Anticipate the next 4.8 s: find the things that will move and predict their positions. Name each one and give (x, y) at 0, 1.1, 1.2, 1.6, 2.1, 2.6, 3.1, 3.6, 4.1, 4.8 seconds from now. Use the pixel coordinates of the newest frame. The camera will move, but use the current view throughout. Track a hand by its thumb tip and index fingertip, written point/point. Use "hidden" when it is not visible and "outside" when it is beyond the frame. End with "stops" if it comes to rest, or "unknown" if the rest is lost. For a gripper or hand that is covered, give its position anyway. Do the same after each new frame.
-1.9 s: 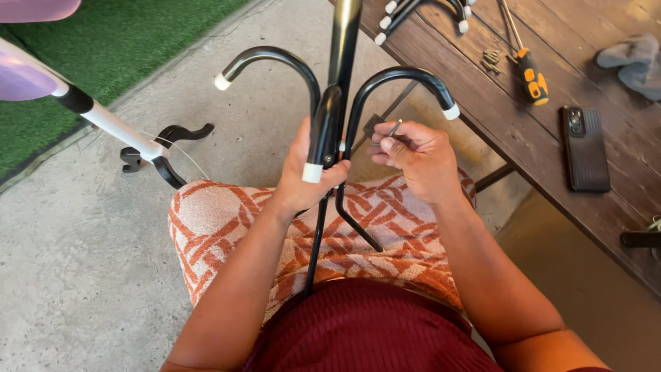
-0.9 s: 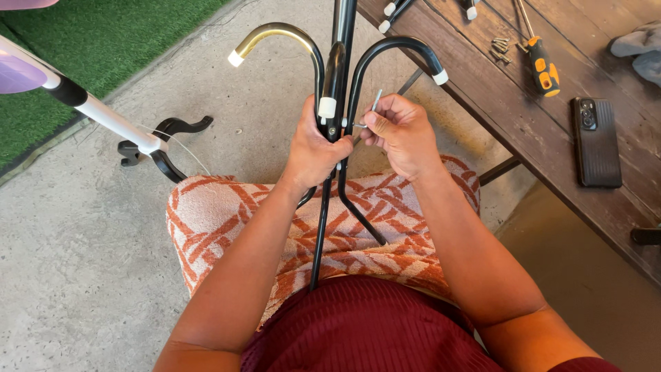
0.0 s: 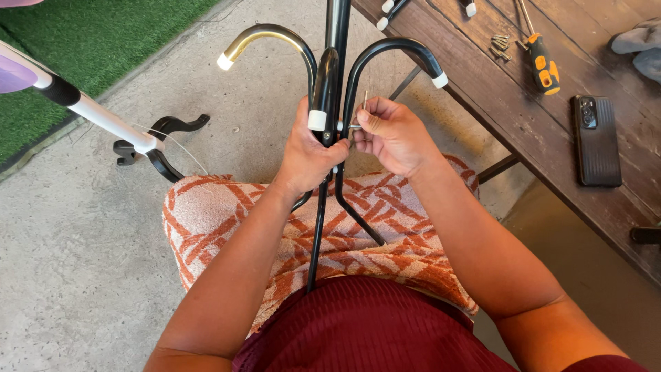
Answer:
silver hex key: (365, 107) (357, 132) (358, 128) (360, 106) (356, 124) (360, 123) (362, 112) (356, 136) (356, 126) (353, 128)
left hand: (346, 144)/(330, 98) (340, 145)/(338, 130) (340, 145)/(339, 131) (338, 144)/(336, 136) (337, 142)/(335, 135) (336, 144)/(335, 135) (340, 149)/(337, 133) (340, 150)/(335, 138) (340, 149)/(334, 136) (337, 147)/(334, 133)
right hand: (364, 113)/(367, 115) (351, 148)/(354, 139) (359, 142)/(361, 143) (365, 98)/(364, 86) (356, 145)/(364, 145) (369, 122)/(362, 131) (357, 111)/(356, 111) (367, 145)/(347, 152) (392, 129)/(347, 145) (357, 112)/(351, 124)

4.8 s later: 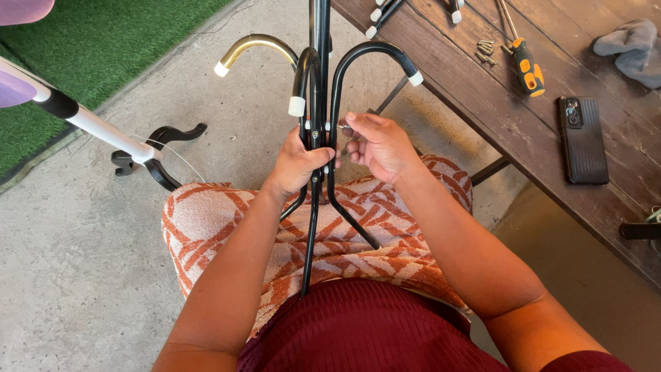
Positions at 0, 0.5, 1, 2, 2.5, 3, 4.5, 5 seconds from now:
black coat rack pole with hooks: (318, 120) (319, 120) (319, 119) (312, 105) (310, 110) stops
silver hex key: (349, 132) hidden hidden hidden hidden (467, 44) (358, 170) (403, 93)
small metal screw: (342, 126) (354, 131) hidden hidden hidden hidden (443, 65) (443, 65)
right hand: (353, 117)/(348, 128) (362, 137)/(360, 137) (345, 122)/(343, 135) (475, 55)/(485, 46) (470, 59)/(487, 46) (460, 47)/(462, 45) (359, 140)/(353, 161) (395, 103)/(393, 111)

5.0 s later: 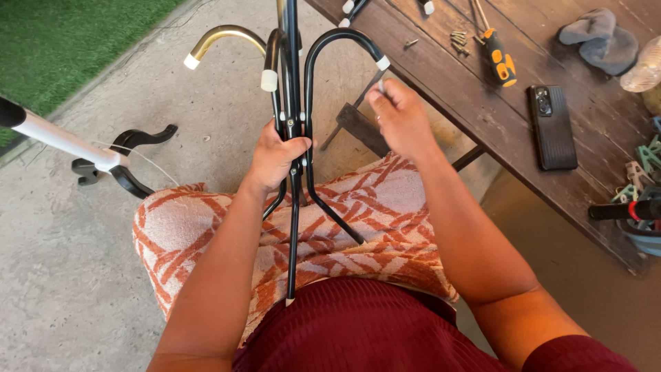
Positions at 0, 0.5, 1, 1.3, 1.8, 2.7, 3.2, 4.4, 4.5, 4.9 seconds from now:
silver hex key: (381, 87) (381, 106) (333, 148) (334, 146) (328, 142) (326, 146) hidden (325, 167) (327, 172) (327, 166)
right hand: (373, 97)/(372, 106) (374, 119)/(369, 110) (328, 157)/(328, 155) (326, 156)/(326, 154) (322, 153)/(327, 153) (324, 156)/(325, 153) (316, 175)/(318, 178) (332, 182)/(326, 176) (331, 187)/(325, 184) (324, 170)/(328, 173)

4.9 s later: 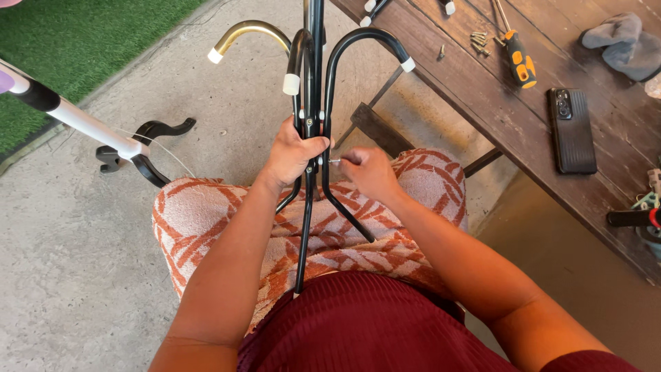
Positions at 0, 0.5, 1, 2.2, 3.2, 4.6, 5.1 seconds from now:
silver hex key: (339, 161) (340, 165) (343, 151) (341, 164) (342, 161) (340, 163) (361, 162)
small metal screw: (332, 161) (331, 160) (332, 163) (333, 162) (333, 163) (334, 163) (346, 156)
right hand: (336, 165)/(339, 169) (342, 187)/(344, 183) (338, 139)/(343, 141) (333, 178)/(337, 170) (337, 163)/(333, 156) (339, 166)/(340, 166) (345, 162)/(349, 160)

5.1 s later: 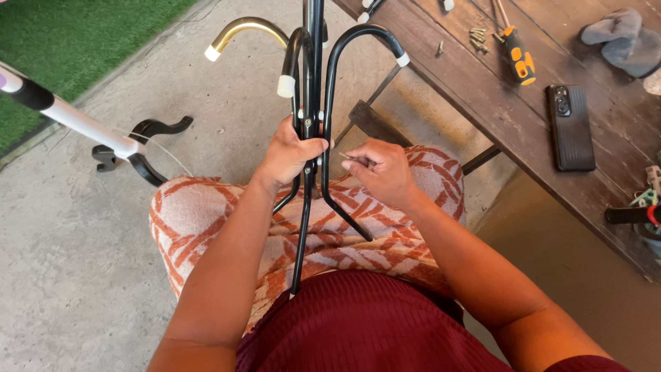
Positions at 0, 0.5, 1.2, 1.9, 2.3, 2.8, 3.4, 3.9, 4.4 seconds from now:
black coat rack pole with hooks: (311, 107) (307, 102) (309, 103) (301, 95) (273, 83) (285, 79) (284, 80) (236, 62) (299, 107)
black double hook with white caps: (327, 117) (342, 102) (342, 100) (327, 113) outside outside (331, 9) stops
silver hex key: (359, 161) hidden hidden hidden hidden hidden outside (345, 59) (336, 132)
small metal screw: (344, 155) (457, 45) (463, 49) stops
left hand: (328, 144)/(321, 130) (323, 142)/(324, 133) (326, 142)/(325, 133) (319, 133)/(318, 116) (298, 122)/(294, 103) (309, 130)/(307, 111) (305, 118)/(301, 103) (274, 76)/(247, 66) (319, 132)/(305, 113)
right hand: (343, 161)/(347, 159) (451, 53)/(464, 44) (436, 71)/(443, 79) (325, 207)/(328, 198) (349, 78)/(371, 92) outside outside (351, 70)/(347, 65) (337, 110)/(331, 112)

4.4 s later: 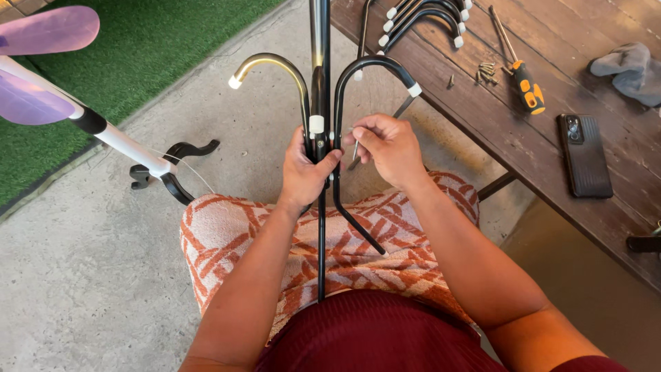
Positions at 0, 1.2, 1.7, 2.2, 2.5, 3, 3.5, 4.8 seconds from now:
black coat rack pole with hooks: (321, 126) (334, 136) (331, 135) stops
silver hex key: (355, 150) (360, 162) (360, 144) (358, 121) (358, 141) (356, 122) (360, 149) (361, 140)
left hand: (339, 150)/(326, 132) (348, 155)/(337, 133) (347, 153)/(337, 141) (344, 152)/(334, 139) (346, 152)/(335, 137) (342, 155)/(331, 141) stops
right hand: (357, 129)/(351, 131) (357, 141)/(354, 144) (356, 158)/(361, 156) (367, 114)/(359, 115) (350, 161)/(355, 154) (361, 114)/(355, 100) (354, 167)/(362, 158) (364, 124)/(359, 147)

